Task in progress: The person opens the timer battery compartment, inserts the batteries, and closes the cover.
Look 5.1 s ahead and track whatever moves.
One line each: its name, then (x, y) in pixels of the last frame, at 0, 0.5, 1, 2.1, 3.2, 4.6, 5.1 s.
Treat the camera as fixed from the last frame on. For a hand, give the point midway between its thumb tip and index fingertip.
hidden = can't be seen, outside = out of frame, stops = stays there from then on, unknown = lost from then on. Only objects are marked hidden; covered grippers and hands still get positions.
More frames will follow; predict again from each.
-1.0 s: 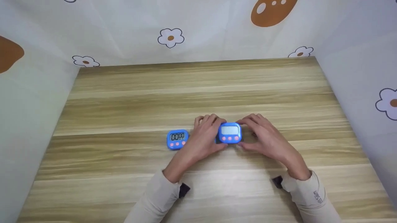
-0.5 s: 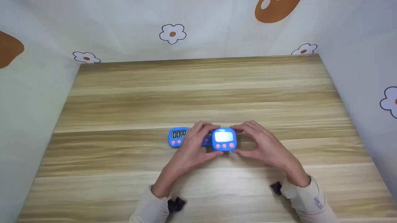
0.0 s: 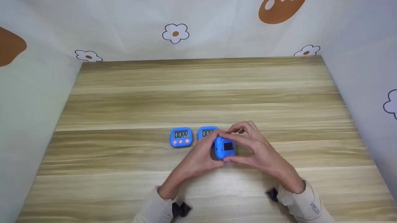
blue digital timer: (225, 147) (222, 135) (221, 139) (218, 144) stops
blue battery cover: hidden (231, 139) (230, 139) (230, 144) (269, 133) stops
small dark battery: hidden hidden hidden hidden (260, 135) (226, 143) (226, 143)
left hand: (227, 150) (217, 138) (220, 142) (220, 138) (220, 139) (222, 143) (223, 145)
right hand: (222, 150) (234, 137) (229, 144) (231, 145) (259, 139) (228, 143) (225, 143)

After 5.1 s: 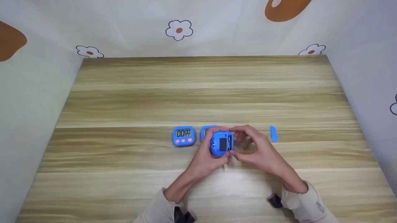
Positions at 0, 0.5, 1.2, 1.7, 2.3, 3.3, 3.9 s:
blue battery cover: (274, 134) (274, 134) (275, 137) (238, 140) (232, 144) (232, 145) (226, 136)
right hand: (229, 143) (264, 134) (271, 138) (239, 140) (230, 146) (231, 147) (232, 148)

